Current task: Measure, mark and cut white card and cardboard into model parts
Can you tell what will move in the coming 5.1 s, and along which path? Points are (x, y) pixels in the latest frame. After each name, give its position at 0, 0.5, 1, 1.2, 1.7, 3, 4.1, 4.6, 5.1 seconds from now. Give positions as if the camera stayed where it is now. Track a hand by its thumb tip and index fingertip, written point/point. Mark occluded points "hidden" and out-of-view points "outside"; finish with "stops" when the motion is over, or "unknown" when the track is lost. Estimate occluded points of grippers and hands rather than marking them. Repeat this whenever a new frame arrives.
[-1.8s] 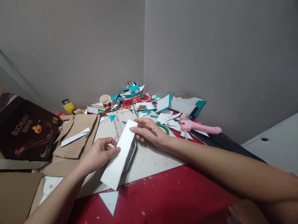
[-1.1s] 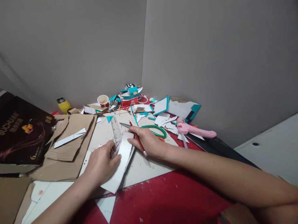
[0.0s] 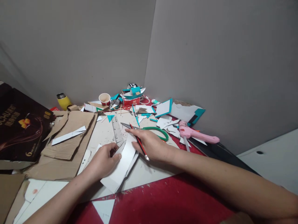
white card strip: (122, 162) (121, 163) (121, 163) (123, 162) (124, 160) (133, 174) (126, 163) (131, 133) (135, 138)
white and teal card boat hull: (130, 167) (129, 167) (128, 169) (129, 169) (130, 166) (143, 171) (139, 154) (124, 134) (132, 162)
red pencil: (140, 143) (140, 145) (140, 147) (141, 147) (141, 141) (149, 150) (149, 133) (153, 120) (150, 124)
left hand: (120, 154)/(118, 156) (121, 157)/(120, 157) (120, 163)/(122, 150) (120, 165)/(121, 145) (119, 166)/(120, 145) (130, 151)/(127, 144) (126, 145)/(134, 146) (113, 138)/(113, 124) (127, 158)/(137, 161)
right hand: (135, 141)/(124, 130) (135, 143)/(125, 132) (134, 143)/(125, 132) (134, 144)/(125, 132) (131, 144)/(126, 132) (137, 149)/(129, 128) (136, 132)/(133, 117) (138, 126)/(135, 120) (137, 130)/(134, 124)

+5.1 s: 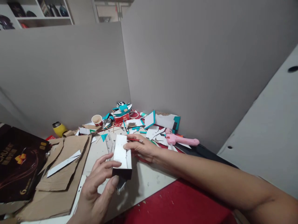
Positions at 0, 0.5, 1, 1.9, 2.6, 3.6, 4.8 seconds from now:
white card strip: (122, 156) (116, 151) (92, 147) (124, 189) (120, 195) (121, 202) (125, 196)
white and teal card boat hull: (122, 180) (119, 168) (113, 171) (92, 174) stops
red pencil: (136, 140) (137, 139) (132, 144) (141, 161) (136, 169) (138, 165) (140, 156)
left hand: (115, 177)/(123, 178) (100, 163)/(102, 159) (83, 166)/(85, 164) (124, 171)/(124, 176) (119, 169)/(123, 173) (121, 171)/(118, 183) (118, 168)/(118, 178)
right hand: (124, 148)/(122, 142) (124, 144)/(119, 137) (120, 150)/(119, 139) (118, 163)/(127, 169) (123, 165)/(117, 168) (120, 163)/(125, 167) (118, 159)/(123, 161)

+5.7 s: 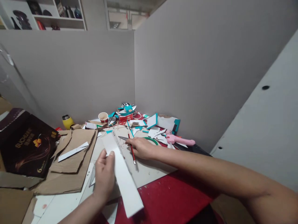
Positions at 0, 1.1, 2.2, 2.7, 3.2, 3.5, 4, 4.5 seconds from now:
white card strip: (122, 174) (146, 212) (124, 182) (119, 180) (132, 186) (142, 181) (137, 170) (133, 164)
red pencil: (132, 151) (96, 134) (104, 147) stops
green and orange scissors: (150, 142) (150, 142) (139, 144) (142, 138) (133, 141) (135, 140) (132, 143) (137, 138)
clear plastic ruler: (116, 138) (116, 138) (116, 138) (116, 138) (116, 138) (116, 138) (120, 151) (107, 145)
left hand: (115, 151)/(115, 149) (140, 203)/(147, 202) (122, 157)/(121, 156) (120, 154)/(119, 158) (129, 160)/(128, 166) (116, 147)/(113, 158) (118, 139)/(112, 140) (115, 132)/(112, 134)
right hand: (130, 149)/(125, 146) (94, 137)/(95, 135) (142, 145)/(142, 141) (138, 146)/(139, 146) (124, 153)/(130, 147) (130, 152)/(135, 148) (132, 150)/(133, 149) (134, 145)/(134, 144)

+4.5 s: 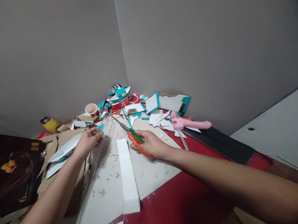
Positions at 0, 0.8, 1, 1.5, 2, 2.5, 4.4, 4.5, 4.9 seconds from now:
white card strip: (128, 175) (128, 175) (128, 175) (138, 180) (140, 180) (139, 182) (129, 168) stops
green and orange scissors: (134, 137) (144, 133) stops
clear plastic ruler: (97, 156) (143, 166) (149, 158) (146, 156) (139, 165) (134, 160) (130, 155) stops
white and green card scrap: (81, 124) (81, 124) (81, 124) (81, 124) (81, 124) (81, 124) (85, 121) (81, 120) (62, 114)
left hand: (105, 132)/(102, 135) (140, 151)/(131, 155) (130, 153)/(131, 163) (137, 174)/(127, 149) (131, 170)/(124, 158) (131, 171)/(125, 157) (85, 126)/(84, 123) (82, 126)/(80, 124) (60, 121)/(61, 121)
right hand: (132, 144)/(132, 144) (131, 144)/(127, 140) (134, 137)/(131, 135) (136, 141)/(131, 136) (134, 157)/(128, 150) (136, 170)/(128, 157) (134, 161)/(124, 151) stops

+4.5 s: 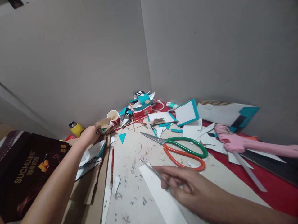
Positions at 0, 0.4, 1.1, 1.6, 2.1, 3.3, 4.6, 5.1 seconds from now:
clear plastic ruler: (161, 177) (158, 176) (158, 180) (159, 180) (160, 180) (162, 183) stops
red paper cup: (114, 117) (114, 117) (114, 117) (110, 126) (111, 122) (110, 121) (103, 125) (105, 126)
white and green card scrap: (103, 126) (88, 120) (101, 118) stops
left hand: (103, 132)/(101, 129) (85, 127)/(85, 126) (93, 127)/(92, 124) (105, 130)/(104, 127) (108, 121)/(105, 119) (106, 118)/(104, 117) (98, 124)/(96, 123) unknown
right hand: (168, 189)/(151, 170) (167, 187)/(152, 172) (167, 189)/(151, 174) (166, 188)/(151, 174) (167, 189)/(151, 174) (169, 192)/(155, 184) (170, 194)/(153, 181) (168, 192)/(152, 181)

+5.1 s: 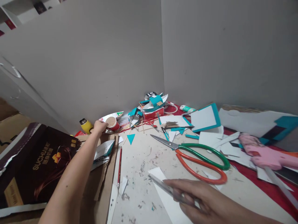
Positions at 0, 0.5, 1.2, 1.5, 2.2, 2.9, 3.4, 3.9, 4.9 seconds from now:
clear plastic ruler: (173, 191) (174, 191) (174, 191) (175, 186) (178, 176) (215, 179) (204, 173) (190, 181) (185, 179)
pointed brown cardboard piece: hidden hidden hidden hidden hidden (190, 181) outside (190, 223) outside

